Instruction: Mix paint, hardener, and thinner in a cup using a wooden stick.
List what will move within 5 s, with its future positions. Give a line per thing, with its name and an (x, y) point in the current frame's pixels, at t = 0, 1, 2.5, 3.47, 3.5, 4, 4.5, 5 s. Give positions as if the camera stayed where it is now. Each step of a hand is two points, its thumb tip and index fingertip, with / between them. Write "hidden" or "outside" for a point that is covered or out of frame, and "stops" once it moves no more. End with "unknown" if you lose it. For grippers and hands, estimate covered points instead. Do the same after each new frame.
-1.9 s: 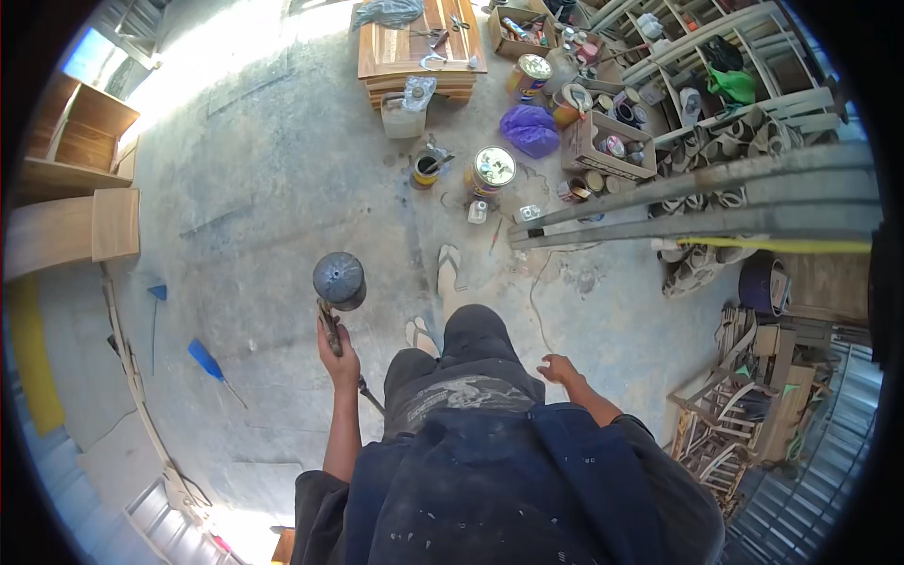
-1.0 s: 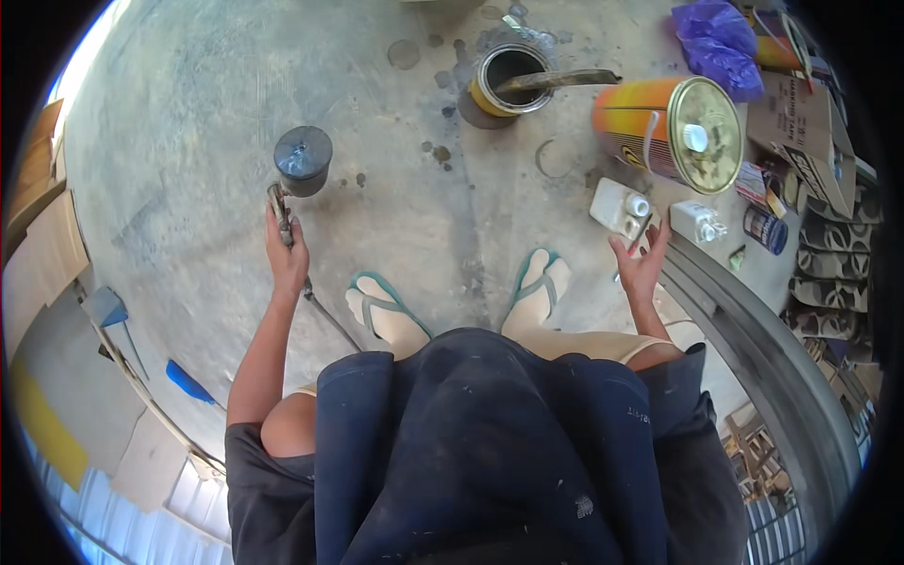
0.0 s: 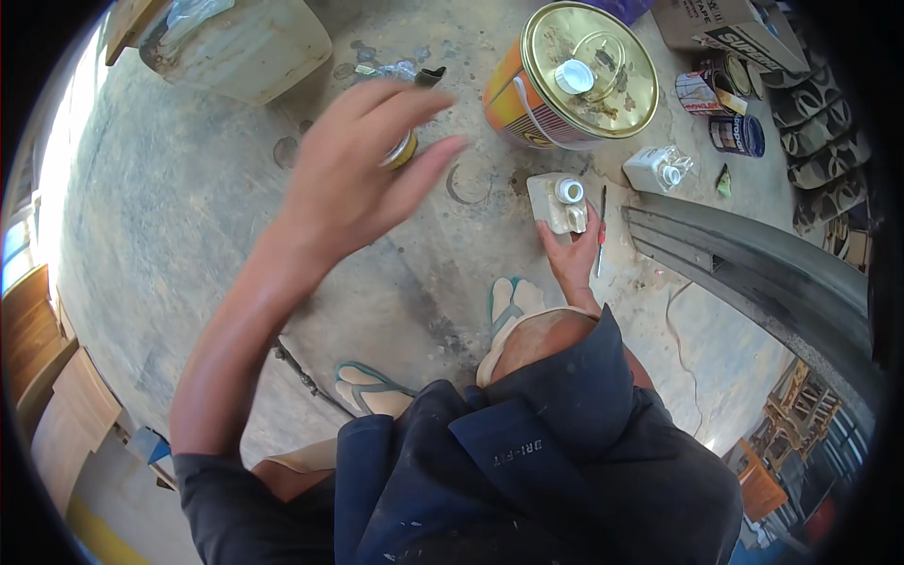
small white hardener bottle: (558, 202) (546, 204) (515, 218) (553, 225) (541, 236) stops
small white bottle cap: (573, 76) (492, 196) (511, 193) (498, 218) stops
wooden stirring stick: (428, 78) (428, 78) (428, 78) (428, 78) (428, 78) (428, 78) (406, 96) (451, 44)
left hand: (452, 149)/(446, 101) (501, 211)/(492, 176) (512, 208)/(509, 181) (509, 233)/(502, 208) (509, 234)/(500, 208) (276, 271)/(253, 248) (299, 326)/(262, 315) (293, 332)/(269, 318)
right hand: (542, 224)/(581, 200) (563, 223)/(573, 175) (577, 224)/(573, 178) (583, 247)/(623, 224) (584, 249)/(624, 227) (403, 124)/(443, 83) (380, 121)/(383, 98) (420, 36)/(433, 30)

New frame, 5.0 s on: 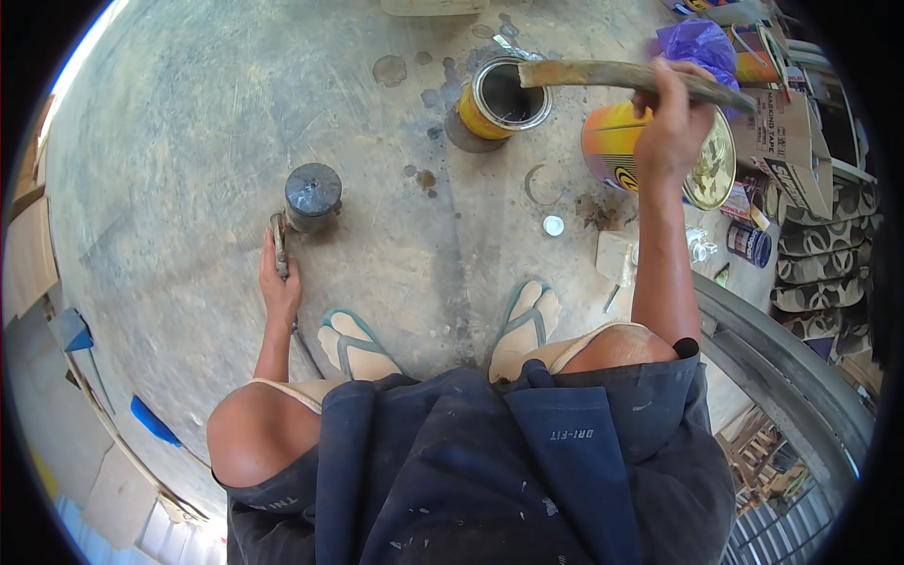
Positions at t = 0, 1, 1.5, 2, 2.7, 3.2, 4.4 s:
spray gun with metal cup: (302, 219) (383, 246) (340, 213) (326, 189) (341, 174) (334, 168) (316, 169)
round dark spray cup lid: (312, 188) (416, 242) (449, 216) stops
wooden stirring stick: (633, 78) (490, 198) stops
small yellow mixing can: (504, 99) (504, 99) (504, 99) (495, 96) (296, 63) (236, 91) (195, 125)
left hand: (292, 258)/(272, 232) (350, 270)/(349, 229) (318, 261)/(306, 224) (303, 245)/(291, 202) (320, 237)/(307, 186) (319, 233)/(308, 184) (307, 232)/(291, 182)
right hand: (647, 65)/(649, 67) (439, 272)/(397, 217) (460, 230)/(446, 192) (526, 95)/(529, 75) (383, 43)/outside (357, 60)/(289, 7) (316, 118)/(257, 98)

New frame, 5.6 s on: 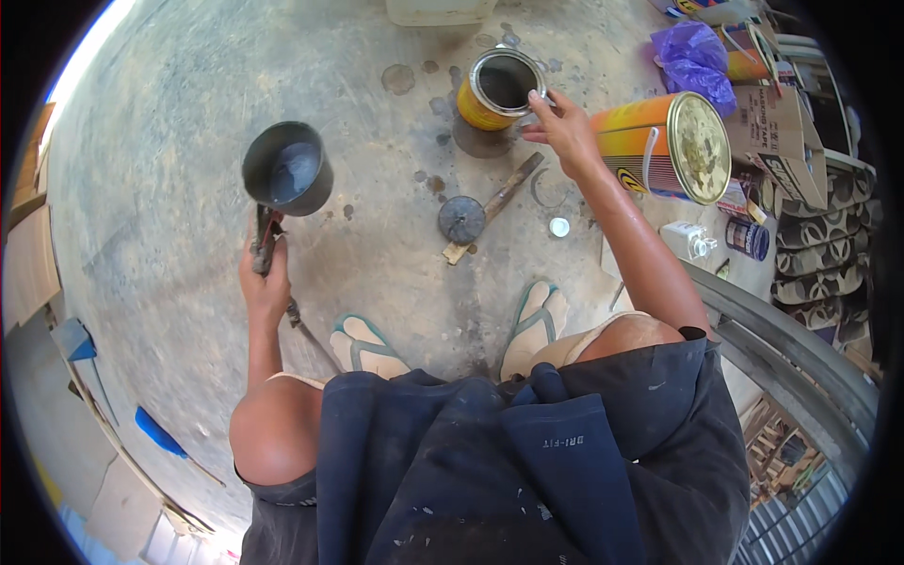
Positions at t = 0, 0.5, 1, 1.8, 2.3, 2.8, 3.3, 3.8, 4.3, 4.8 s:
spray gun with metal cup: (282, 186) (301, 199) (337, 198) (341, 201) (360, 194) stops
round dark spray cup lid: (460, 219) (460, 219) (460, 219) (460, 219) (460, 219) (460, 219) (454, 238) (443, 234) (431, 230) (431, 230)
large orange and blue Luxor can: (658, 145) (658, 145) (658, 145) (658, 145) (658, 145) (658, 145) (658, 145) (661, 145) (667, 128) (644, 90)
large gold can lid: (699, 147) (699, 147) (696, 152) (743, 107) (716, 130) hidden hidden hidden hidden (690, 152)
left hand: (279, 245)/(271, 216) (290, 250)/(278, 218) (315, 248)/(302, 216) (322, 252)/(302, 220) (278, 220)/(248, 164) (411, 161)/(418, 87) (463, 237)/(481, 198) (460, 245)/(472, 202) (665, 195)/(680, 178) (663, 139)/(662, 135)
right hand: (532, 100)/(533, 95) (647, 158)/(651, 149) (717, 128)/(725, 132) (796, 113)/(793, 117) (736, 152)/(729, 156) (699, 147)/(691, 129) (741, 163)/(739, 165) (719, 157)/(703, 147) (708, 128)/(698, 119) (705, 130)/(679, 134)

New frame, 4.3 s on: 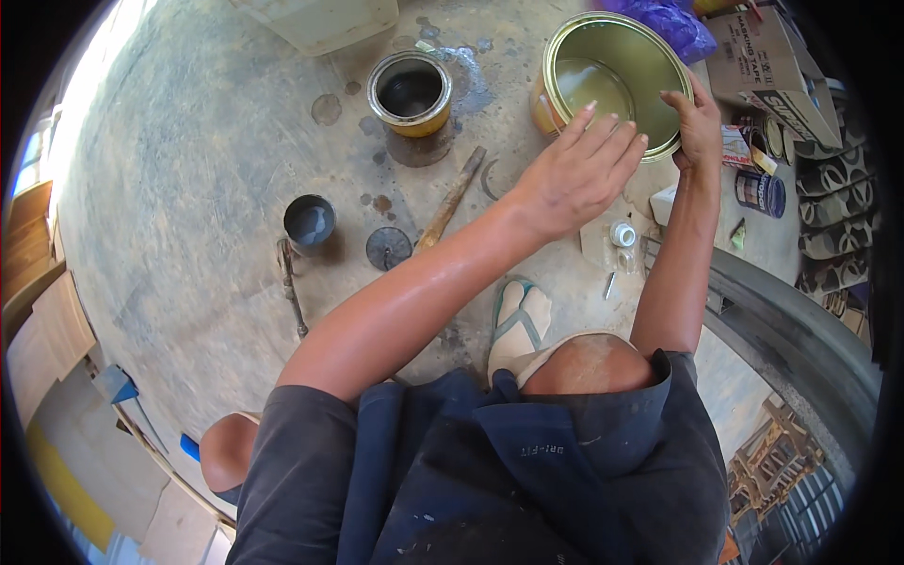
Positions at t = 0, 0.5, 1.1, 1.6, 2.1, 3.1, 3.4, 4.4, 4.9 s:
large orange and blue Luxor can: (610, 86) (574, 46) (558, 50) (537, 53) (527, 46) (529, 42) (531, 41) (573, 42) (545, 56)
left hand: (623, 170)/(636, 146) (607, 101)/(604, 97) (589, 106)/(567, 92) (559, 98)/(524, 89) (545, 87)/(503, 81) (552, 79)/(507, 76) (557, 77)/(513, 73) unknown
right hand: (676, 74)/(664, 65) (679, 77)/(655, 90) (677, 81)/(668, 89) (672, 52)/(679, 74) (670, 38)/(690, 61) (683, 32)/(705, 59) (685, 33)/(705, 60) (662, 85)/(650, 97) (670, 77)/(669, 95)

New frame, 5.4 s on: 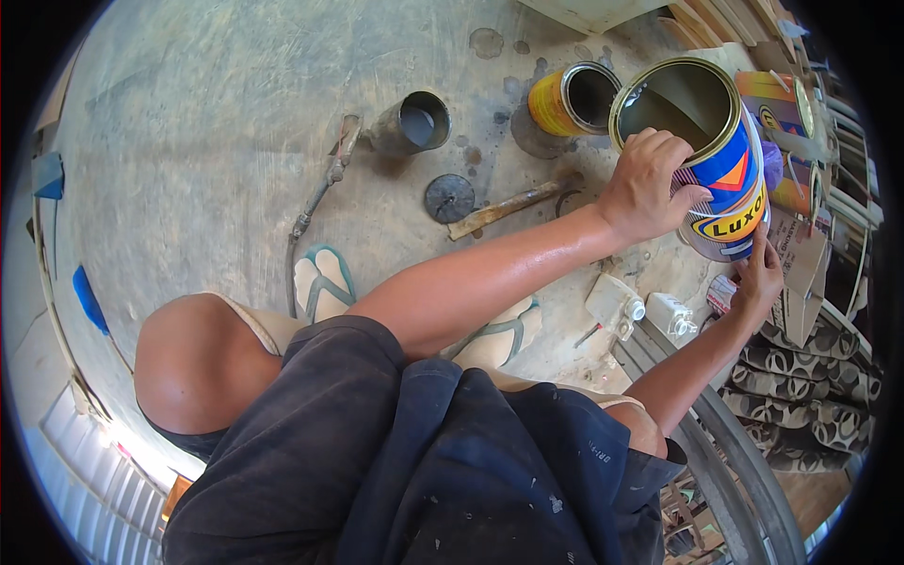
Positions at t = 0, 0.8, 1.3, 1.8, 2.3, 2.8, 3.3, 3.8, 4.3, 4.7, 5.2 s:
large orange and blue Luxor can: (694, 153) (697, 150) (700, 147) (690, 155) (692, 153) (690, 191) (679, 230) (671, 220) stops
large translucent plastic jerrycan: (593, 14) (593, 14) (593, 14) (593, 14) (593, 14) (593, 14) (593, 14) outside outside outside outside
crumpled clear plastic sheet: hidden hidden hidden hidden hidden hidden outside outside (539, 234) (478, 248) (478, 248)
brown jerrycan cap: hidden hidden hidden hidden hidden hidden outside (671, 90) (590, 221) (574, 243) (558, 265)
left hand: (704, 195)/(687, 164) (703, 189)/(688, 162) (710, 200)/(701, 173) (691, 227)/(690, 218) (693, 228)/(698, 216) (696, 255)/(697, 253) (709, 212)/(721, 192) outside outside unknown
right hand: (760, 225)/(751, 237) (763, 223)/(755, 236) (757, 229)/(743, 233) (778, 132)/(771, 113) (600, 56)/(637, 115) (734, 260)/(745, 225) (720, 276)/(720, 281) outside (584, 227)/(580, 208) (518, 256)/(534, 219) (565, 167)/(560, 119)

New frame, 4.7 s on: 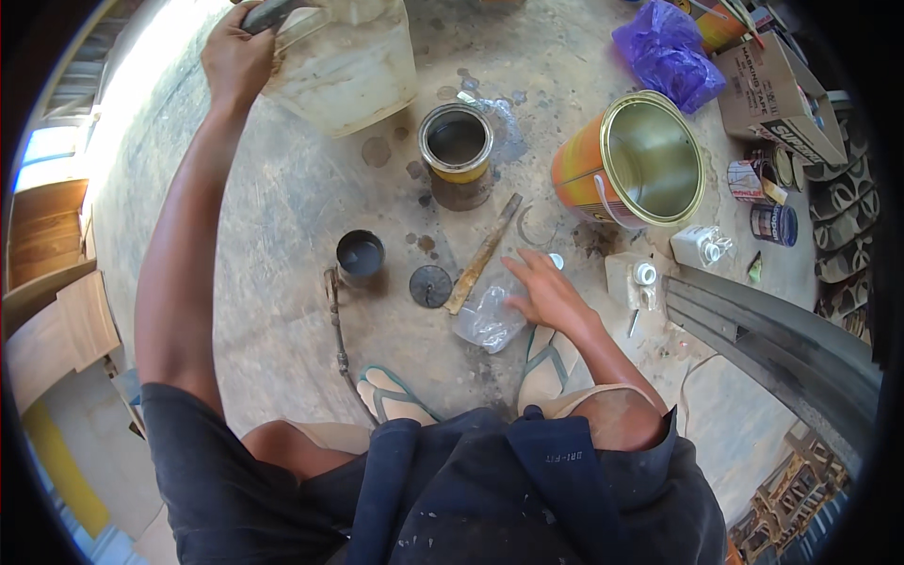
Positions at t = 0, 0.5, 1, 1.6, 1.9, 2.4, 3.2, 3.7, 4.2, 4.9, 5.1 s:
large translucent plastic jerrycan: (339, 64) (265, 161) (394, 301) (401, 292) (403, 284) (405, 289) (412, 291) (411, 292) (407, 295) stops
brown jerrycan cap: (532, 265) (546, 285) (556, 301) stops
left hand: (281, 15)/(269, 5) (109, 119)/(96, 87) (388, 282)/(365, 233) (410, 216)/(388, 199) (416, 190)/(395, 182) (418, 187)/(400, 178) (419, 190)/(398, 184) (414, 191)/(393, 187) unknown
right hand: (514, 298)/(508, 260) (446, 230)/(431, 190) (495, 295)/(454, 284) (488, 299)/(455, 301) (489, 296)/(454, 298) (486, 304)/(453, 304) unknown

